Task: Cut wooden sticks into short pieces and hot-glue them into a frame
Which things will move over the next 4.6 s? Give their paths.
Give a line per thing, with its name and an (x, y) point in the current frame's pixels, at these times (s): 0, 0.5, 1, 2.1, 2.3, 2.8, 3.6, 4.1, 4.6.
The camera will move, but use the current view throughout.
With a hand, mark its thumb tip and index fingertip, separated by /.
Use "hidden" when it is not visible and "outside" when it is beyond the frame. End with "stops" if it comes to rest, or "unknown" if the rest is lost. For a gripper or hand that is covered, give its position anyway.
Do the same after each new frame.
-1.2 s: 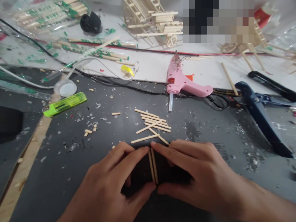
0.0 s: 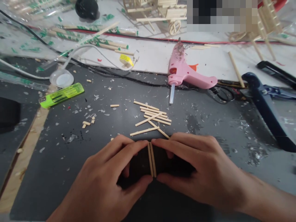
short wooden stick: (150, 160) (150, 158) (150, 160) (147, 165) (156, 182) hidden hidden hidden (177, 165)
short wooden stick: (154, 160) (153, 158) (153, 160) (151, 164) (160, 180) hidden hidden hidden (178, 160)
left hand: (142, 169)/(151, 148) (144, 169)/(149, 151) (144, 168)/(150, 149) (142, 171)/(143, 146) unknown
right hand: (160, 168)/(153, 146) (158, 167)/(153, 150) (156, 170)/(155, 156) (154, 187)/(149, 149) (167, 217)/(157, 164) unknown

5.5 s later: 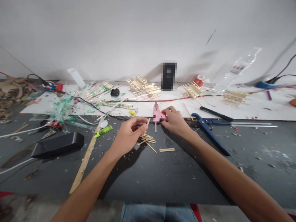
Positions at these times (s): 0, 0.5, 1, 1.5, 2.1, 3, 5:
short wooden stick: (147, 125) (149, 128) (153, 136) (148, 137) stops
pink hot glue gun: (159, 115) (179, 122) (169, 124) (167, 125) (166, 128) hidden (168, 141)
left hand: (149, 126)/(148, 124) (151, 125)/(148, 121) (154, 132)/(150, 126) (149, 134)/(149, 125) (153, 135)/(152, 131) (143, 125)/(145, 126) unknown
right hand: (164, 120)/(160, 114) (175, 132)/(176, 132) (172, 139)/(172, 138) (175, 143)/(170, 139) (173, 145)/(173, 143) unknown

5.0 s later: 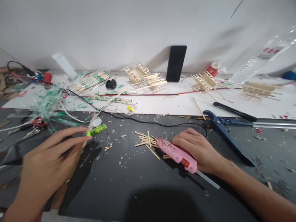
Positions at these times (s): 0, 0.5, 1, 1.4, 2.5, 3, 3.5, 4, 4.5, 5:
short wooden stick: (168, 158) (168, 158) (168, 158) (168, 158) (168, 158) (168, 158) (168, 158) (168, 158) (175, 156) (178, 159)
short wooden stick: (168, 156) (168, 156) (168, 156) (168, 156) (168, 156) (168, 156) (168, 156) (168, 156) (175, 154) (177, 157)
pink hot glue gun: (178, 155) (178, 157) (189, 163) (192, 156) (205, 157) (201, 158) (199, 156) (205, 145) (217, 142) (224, 138)
neon green lighter: (96, 130) (96, 130) (92, 120) (112, 128) (154, 136) (151, 133) (96, 121) (97, 131) stops
right hand: (176, 150)/(171, 148) (177, 153)/(171, 150) (187, 163)/(177, 153) (184, 151)/(179, 148) (189, 157)/(186, 148) (187, 157)/(185, 150) (185, 154)/(185, 149) (188, 146)/(188, 142) (196, 141)/(196, 138) (202, 138)/(206, 137)

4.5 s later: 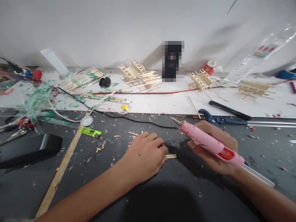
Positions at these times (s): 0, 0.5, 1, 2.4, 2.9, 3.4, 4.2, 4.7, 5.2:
short wooden stick: (169, 157) (173, 161) (152, 132) (158, 146) (158, 146) (158, 145) (155, 142) (155, 142) (152, 140)
short wooden stick: (169, 155) (174, 159) (155, 132) (160, 145) (160, 145) (160, 145) (156, 142) (156, 142) (154, 139)
pink hot glue gun: (210, 144) (217, 139) (217, 153) (217, 164) (218, 166) (215, 163) (214, 165) stops
left hand: (166, 158)/(162, 157) (167, 161)/(166, 161) (156, 138)/(153, 135) (166, 152)/(163, 150) (164, 153)/(162, 149) (164, 154)/(162, 148) (157, 149)/(161, 148) (158, 150)/(162, 144) (155, 147)/(160, 142)
right hand: (189, 142)/(189, 139) (195, 139)/(199, 138) (191, 151)/(193, 152) (193, 168)/(194, 167) (193, 168)/(196, 168) (191, 162)/(199, 168) (193, 164)/(197, 169) (190, 165)/(192, 170) unknown

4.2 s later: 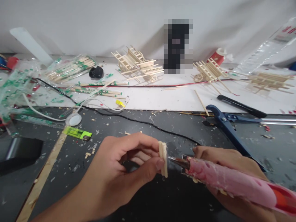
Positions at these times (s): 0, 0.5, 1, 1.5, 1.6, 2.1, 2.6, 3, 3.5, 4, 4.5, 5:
short wooden stick: (162, 158) (162, 158) (159, 156) (157, 154) (157, 154) (154, 151) (151, 150) (134, 135) (124, 161) (137, 184) (139, 185) (139, 185)
short wooden stick: (165, 160) (165, 159) (163, 156) (161, 154) (161, 154) (158, 151) (155, 150) (138, 134) (127, 160) (139, 183) (142, 185) (141, 185)
short wooden stick: hidden hidden hidden hidden hidden hidden hidden hidden (134, 150) (134, 150) (133, 145) (134, 164)
pink hot glue gun: (239, 182) (238, 182) (236, 184) (235, 185) (235, 185) (233, 186) (230, 187) (192, 160) (172, 130) stops
left hand: (163, 161)/(169, 162) (164, 164)/(170, 157) (160, 159)/(168, 154) (159, 158)/(163, 156) (158, 158)/(162, 156) (155, 154)/(159, 151) (153, 152)/(155, 151) (137, 135)/(134, 132) (126, 161)/(124, 156) (138, 186)/(140, 171) (134, 183)/(141, 166) (129, 199)/(140, 165)
right hand: (210, 180)/(217, 187) (205, 181)/(208, 188) unknown

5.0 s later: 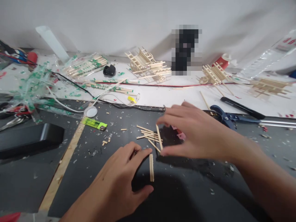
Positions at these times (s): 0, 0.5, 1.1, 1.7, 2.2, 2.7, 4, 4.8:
short wooden stick: (160, 138) (156, 168) (155, 165) stops
left hand: (142, 179)/(152, 151) (145, 176)/(153, 156) (145, 175)/(153, 156) (144, 175)/(152, 157) (148, 176)/(154, 158) (147, 175)/(155, 157) (148, 191)/(154, 169) (146, 191)/(154, 170)
right hand: (159, 152)/(160, 130) (163, 187)/(159, 164) (165, 178)/(162, 170) (164, 177)/(160, 168) (163, 176)/(158, 165) (163, 176)/(155, 157) (169, 178)/(159, 170) (171, 178)/(157, 172)

